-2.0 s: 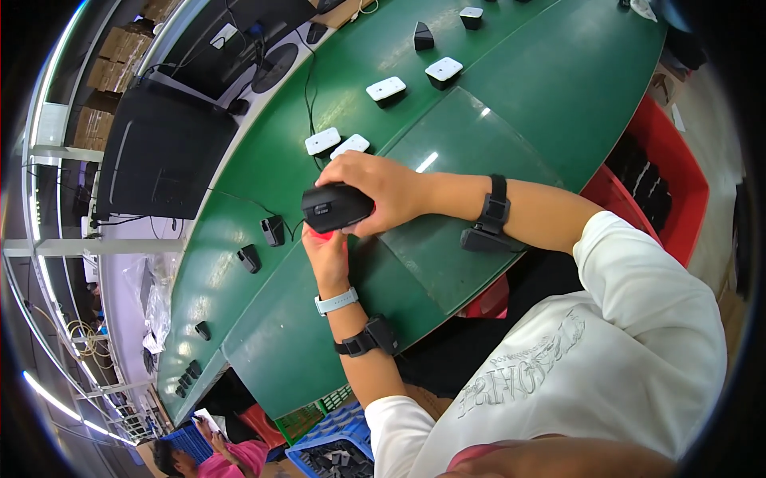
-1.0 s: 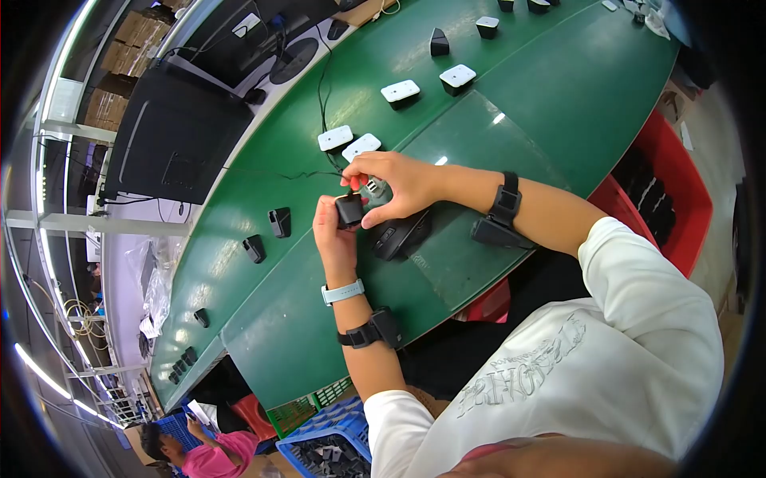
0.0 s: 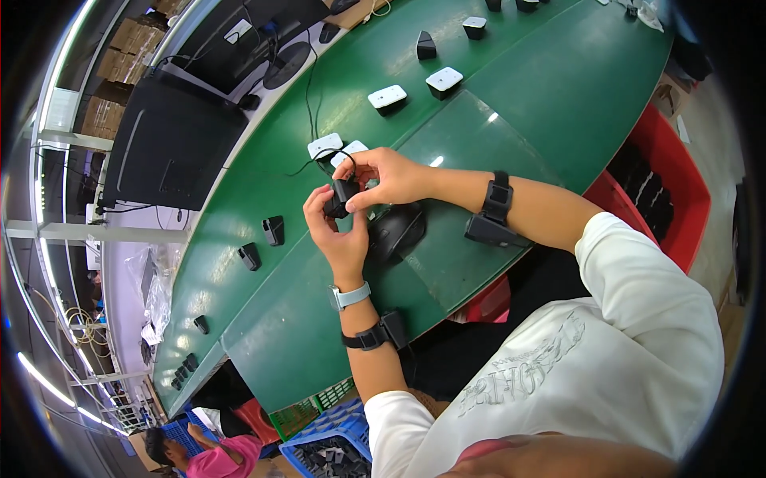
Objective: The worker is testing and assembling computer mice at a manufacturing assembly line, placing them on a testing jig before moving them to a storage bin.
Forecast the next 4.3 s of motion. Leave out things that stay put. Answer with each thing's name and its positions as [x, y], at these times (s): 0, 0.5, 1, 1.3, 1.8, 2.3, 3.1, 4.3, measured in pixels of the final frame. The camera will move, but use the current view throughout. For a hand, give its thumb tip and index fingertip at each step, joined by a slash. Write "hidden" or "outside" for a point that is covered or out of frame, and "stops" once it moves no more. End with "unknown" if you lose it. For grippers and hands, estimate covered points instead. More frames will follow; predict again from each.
black computer mouse: [396, 232] [396, 232] [396, 232] [396, 232] [396, 232] [396, 232] [396, 232] [340, 180]
black charging dock with white base: [342, 197] [309, 212] [290, 223] stops
black charging dock with white base: [349, 154] [349, 154] [338, 168] [332, 164] [320, 199] [337, 206] [321, 212] [335, 204]
thin black charging cable: [341, 153] [363, 97] [295, 179] [295, 179] [315, 166] [339, 153] [292, 177] [302, 205]
left hand: [364, 204]/[331, 190] [327, 204]/[307, 204] [306, 211]/[295, 217] [326, 200]/[322, 196] [320, 200]/[314, 190] [355, 210]/[328, 189] [338, 201]/[315, 200] [348, 206]/[327, 186]
right hand: [352, 207]/[341, 186] [363, 130]/[365, 135] [355, 178]/[355, 170] [351, 173]/[354, 170] [350, 207]/[347, 205] [346, 184]/[346, 183] [359, 216]/[348, 189] [356, 202]/[336, 157]

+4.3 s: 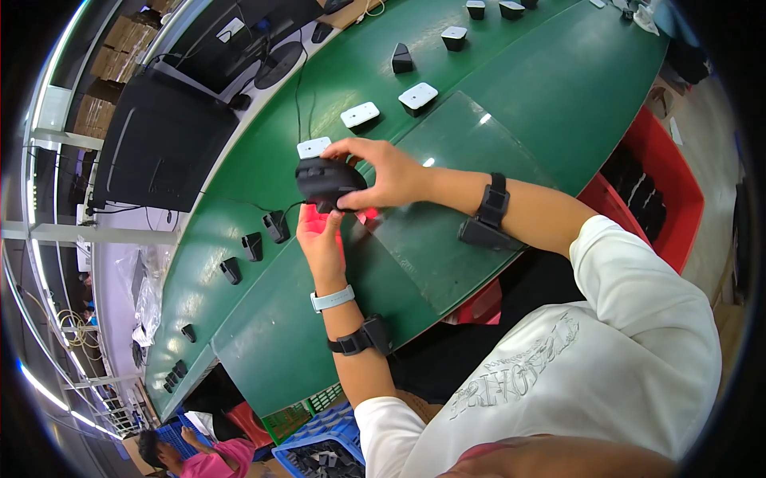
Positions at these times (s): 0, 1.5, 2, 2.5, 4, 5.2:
black computer mouse: [329, 182] [384, 245] stops
black charging dock with white base: [324, 207] [339, 214] [331, 195] [327, 197] [272, 224] [272, 224]
black charging dock with white base: [314, 148] [314, 148] [314, 148] [314, 148] [308, 164] [324, 205]
thin black charging cable: [291, 207] [327, 171] [330, 153] [328, 156] [286, 155] [319, 161]
left hand: [338, 208]/[317, 188] [309, 201]/[326, 205] [319, 210]/[312, 198] [343, 202]/[314, 192] [309, 196]/[300, 185] [335, 209]/[315, 184]
right hand: [346, 204]/[325, 159] [348, 232]/[335, 193] [344, 211]/[332, 181] [340, 209]/[329, 183] [320, 175]/[321, 168] [326, 195]/[330, 189]

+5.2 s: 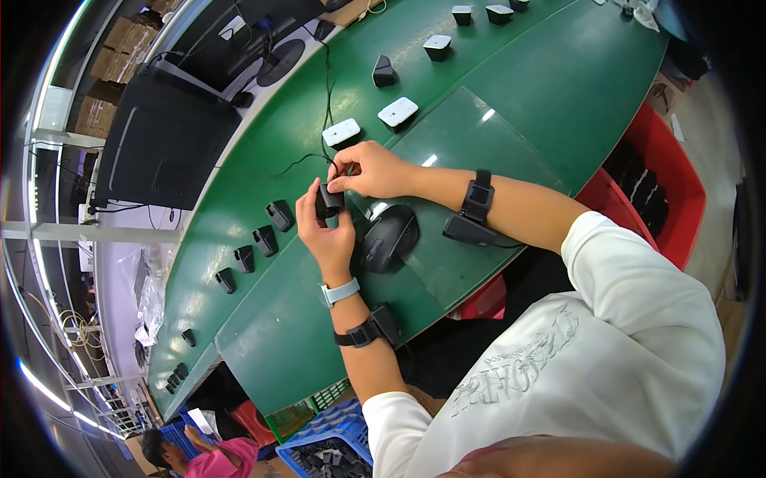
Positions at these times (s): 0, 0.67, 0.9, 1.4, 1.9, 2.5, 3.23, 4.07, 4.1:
black computer mouse: [390, 238] [375, 244] [336, 172] [331, 170] [324, 181] [324, 200] [386, 245] stops
black charging dock with white base: [329, 200] [304, 214] [308, 202] [324, 200] [320, 206] [323, 209] [325, 211] [335, 204] [336, 204]
thin black charging cable: [323, 157] [262, 208] [262, 194] [273, 191] [284, 202] [294, 189] [305, 174] [317, 167] [317, 167]
left hand: [340, 204]/[320, 179] [296, 204]/[291, 196] [291, 209]/[287, 183] [327, 205]/[297, 187] [331, 204]/[310, 187] [334, 210]/[309, 189] [300, 207]/[318, 199] [317, 204]/[320, 202] [317, 205]/[320, 203]
right hand: [331, 190]/[335, 184] [398, 250]/[355, 239] [342, 174]/[319, 161] [337, 179]/[319, 149] [342, 205]/[319, 159] [344, 219]/[316, 176] [347, 229]/[336, 190] [347, 226]/[328, 194] [347, 226]/[328, 194]

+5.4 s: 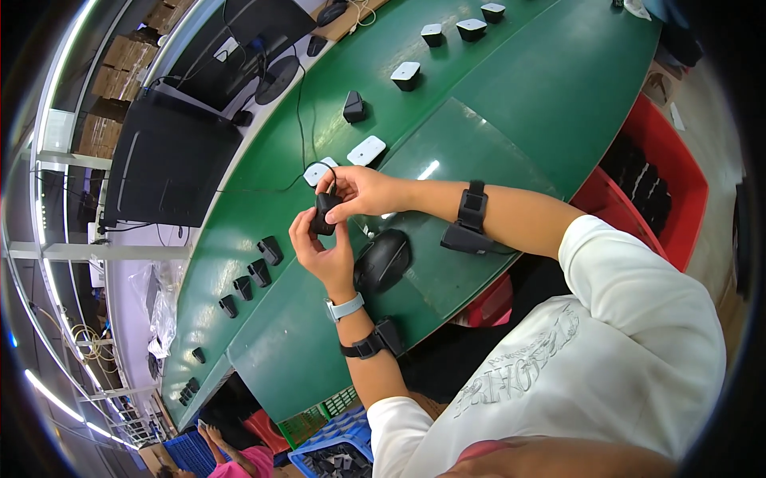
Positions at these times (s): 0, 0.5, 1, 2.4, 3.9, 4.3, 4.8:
black charging dock with white base: [324, 214] [320, 222] [324, 223] [276, 241] stops
black charging dock with white base: [366, 152] [366, 152] [366, 152] hidden [329, 236] [323, 242] [291, 240]
thin black charging cable: [327, 166] [321, 169] [332, 172] [325, 156] [318, 182] [317, 187] [262, 217]
left hand: [339, 218]/[313, 209] [335, 220]/[309, 212] [339, 218]/[314, 212] [318, 218]/[311, 216] [334, 245]/[333, 221] [330, 244]/[331, 223] [279, 237]/[283, 217]
right hand: [329, 220]/[321, 198] [324, 204]/[321, 200] [332, 183]/[335, 191] [346, 169]/[345, 164] [333, 213]/[331, 206] [333, 218]/[334, 211] [399, 266]/[352, 254]

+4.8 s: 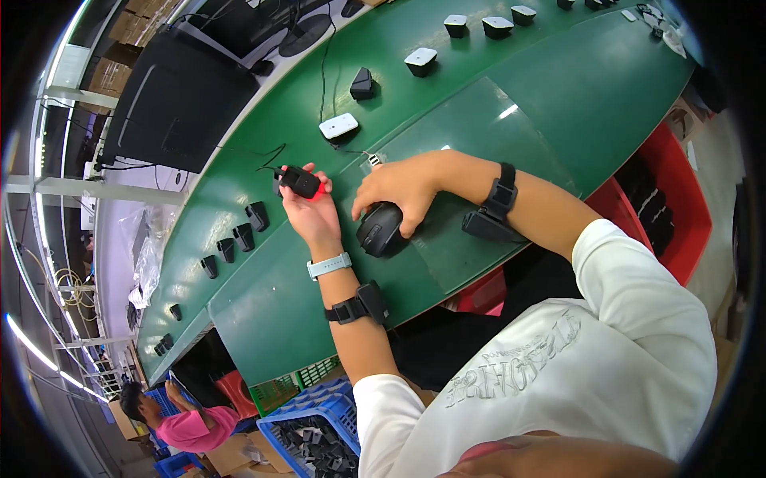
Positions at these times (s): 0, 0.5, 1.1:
black computer mouse: [383, 228] [340, 151] [335, 160]
black charging dock with white base: [300, 182] [326, 175] [325, 185]
thin black charging cable: [268, 165] [280, 166] [291, 174]
left hand: [282, 188]/[289, 169] [325, 178]/[302, 163] [344, 186]/[318, 166]
right hand: [403, 235]/[356, 216] [354, 164]/[340, 125] [351, 184]/[337, 132]

